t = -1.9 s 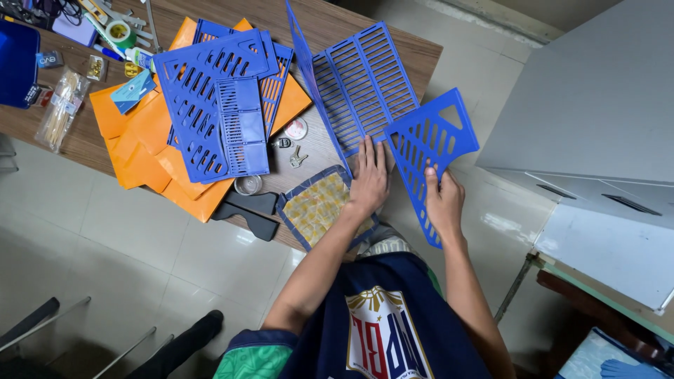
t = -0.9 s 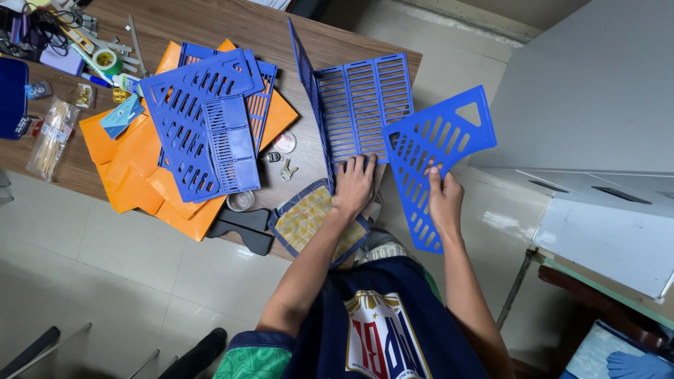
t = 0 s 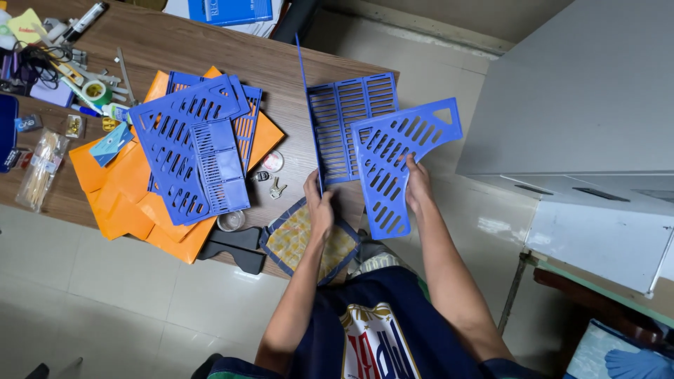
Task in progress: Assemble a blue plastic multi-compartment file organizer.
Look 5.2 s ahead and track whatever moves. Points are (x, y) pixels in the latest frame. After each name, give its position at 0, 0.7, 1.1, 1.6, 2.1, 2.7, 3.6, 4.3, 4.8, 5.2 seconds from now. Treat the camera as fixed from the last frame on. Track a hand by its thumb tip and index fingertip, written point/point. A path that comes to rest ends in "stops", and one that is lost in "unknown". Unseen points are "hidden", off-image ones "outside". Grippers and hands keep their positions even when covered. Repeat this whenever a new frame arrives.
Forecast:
blue slotted organizer base with attached side panel: (337, 128) (342, 130) (343, 125) (336, 126) (334, 127) (335, 130) (340, 133) (350, 130) (364, 133) (371, 132)
blue slotted curved divider panel: (394, 154) (393, 162) (395, 161) (408, 162) (405, 163) (401, 165) (411, 177) (390, 183) (395, 200) (398, 205)
left hand: (329, 191)/(316, 169) (330, 182)/(318, 159) (317, 176)/(320, 164) (298, 178)/(317, 169) (301, 179)/(315, 170) (313, 183)/(313, 165) (315, 181)/(315, 163) (337, 182)/(319, 162) (355, 186)/(325, 163) (361, 187)/(330, 164)
right hand: (411, 155)/(399, 157) (412, 159)/(402, 163) (414, 161)/(403, 165) (428, 164)/(417, 165) (424, 165)/(412, 166) (419, 165)/(408, 169) (429, 181)/(417, 184) (385, 201)/(390, 197) (391, 221)/(396, 216) (391, 228)/(398, 223)

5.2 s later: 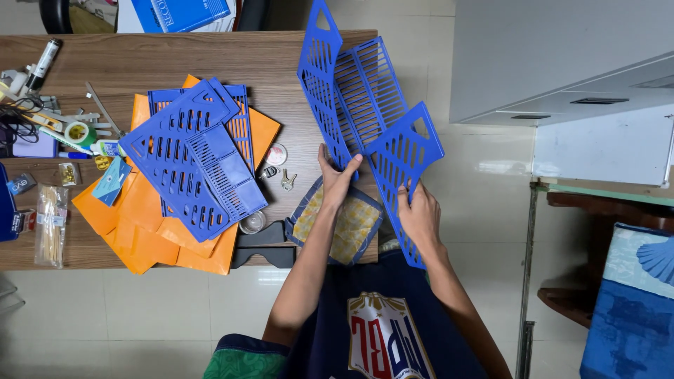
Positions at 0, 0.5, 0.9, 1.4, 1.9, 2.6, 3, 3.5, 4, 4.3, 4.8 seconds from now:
blue slotted organizer base with attached side panel: (353, 100) (353, 98) (353, 97) (351, 98) (348, 99) (345, 98) (345, 97) (345, 98) (339, 96) (334, 95) (323, 96)
blue slotted curved divider panel: (402, 163) (403, 163) (403, 161) (400, 158) (398, 156) (397, 156) (398, 157) (397, 155) (398, 156) (397, 156) (382, 147)
left hand: (360, 157)/(320, 145) (360, 156)/(322, 145) (358, 156)/(325, 145) (354, 157)/(328, 145) (352, 157)/(327, 145) (350, 155)/(327, 143) (351, 155)/(328, 144) (350, 154)/(329, 144) (346, 152)/(327, 143) (341, 150)/(326, 141) (333, 153)/(315, 145)
right hand: (402, 187)/(407, 181) (403, 187)/(407, 182) (404, 186)/(407, 179) (402, 182)/(406, 177) (400, 181)/(404, 173) (400, 180)/(405, 174) (401, 180)/(405, 174) (399, 178)/(404, 170) (399, 177)/(403, 170) (398, 177)/(402, 171) (386, 170)/(391, 162)

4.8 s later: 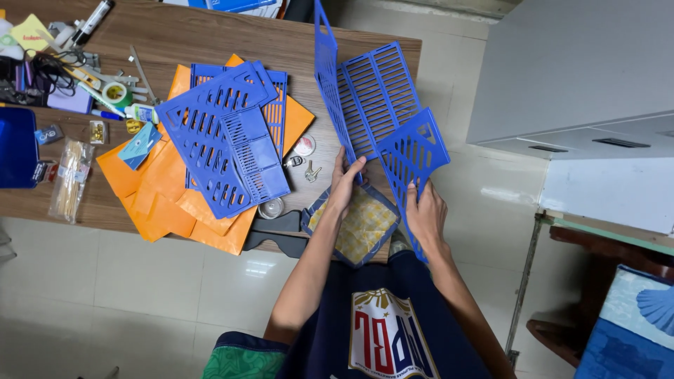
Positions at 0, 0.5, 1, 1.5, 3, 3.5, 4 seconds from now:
blue slotted organizer base with attached side panel: (362, 102) (347, 102) (364, 111) (354, 116) (347, 127) (342, 127) (340, 124)
blue slotted curved divider panel: (412, 162) (397, 151) (391, 138) (383, 110) (367, 91) (361, 94) (358, 93)
left hand: (363, 159)/(343, 148) (350, 158)/(331, 146) (362, 168)/(346, 153) (361, 175)/(344, 160) (357, 183)/(338, 166) (345, 176)/(327, 167) (332, 168)/(320, 161)
right hand: (413, 184)/(417, 178) (400, 173)/(404, 168) (391, 160)/(397, 159) (382, 133)/(388, 131) (366, 110)/(372, 108) (355, 131)/(364, 112) (355, 134)/(367, 107)

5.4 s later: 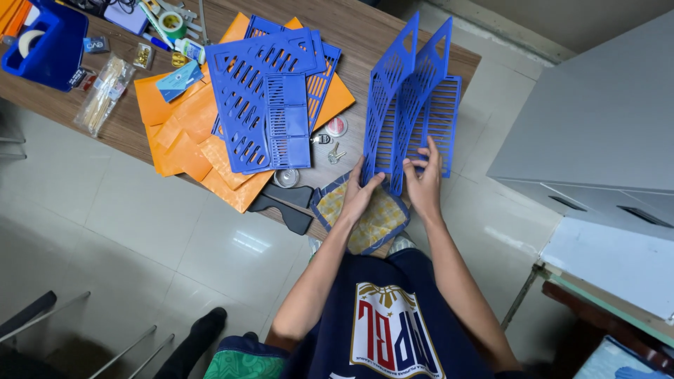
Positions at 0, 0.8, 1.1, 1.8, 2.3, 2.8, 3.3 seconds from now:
blue slotted organizer base with attached side panel: (389, 122) (399, 120) (395, 118) (395, 120) (400, 124) (407, 124) (409, 122)
blue slotted curved divider panel: (417, 97) (423, 106) (420, 98) (424, 96) (431, 102) (443, 104) (445, 109)
left hand: (381, 173)/(362, 155) (362, 186)/(361, 167) (373, 189)/(373, 170) (403, 163)/(392, 152) (396, 161)/(388, 152) (400, 172)/(392, 152) (392, 184)/(400, 159)
right hand: (405, 160)/(429, 135) (401, 196)/(429, 183) (411, 189)/(436, 174) (408, 147)/(419, 134) (413, 151)/(417, 155) (417, 149)/(419, 154) (423, 151)/(424, 157)

